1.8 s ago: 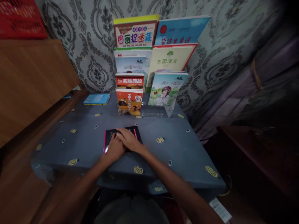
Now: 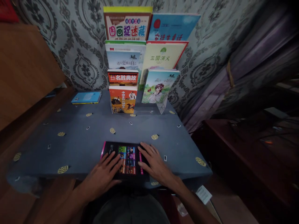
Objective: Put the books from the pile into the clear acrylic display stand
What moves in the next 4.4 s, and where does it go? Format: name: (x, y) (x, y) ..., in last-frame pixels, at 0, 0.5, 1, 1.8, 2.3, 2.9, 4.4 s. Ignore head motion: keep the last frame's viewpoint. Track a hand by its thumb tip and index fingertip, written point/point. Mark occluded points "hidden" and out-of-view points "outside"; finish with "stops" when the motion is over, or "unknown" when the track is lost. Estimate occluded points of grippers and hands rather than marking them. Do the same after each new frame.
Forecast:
purple and black book: (124, 161) (125, 130) (127, 137) stops
left hand: (120, 179)/(124, 160) (113, 136)/(110, 143) (115, 132)/(115, 132) (114, 129)/(115, 118) (115, 127)/(119, 120) (119, 125)/(117, 120) (137, 140)/(142, 130)
right hand: (138, 161)/(136, 147) (138, 133)/(135, 130) (134, 127)/(137, 132) (116, 131)/(115, 123) (135, 126)/(135, 120) (135, 126)/(134, 120) (139, 119)/(137, 115)

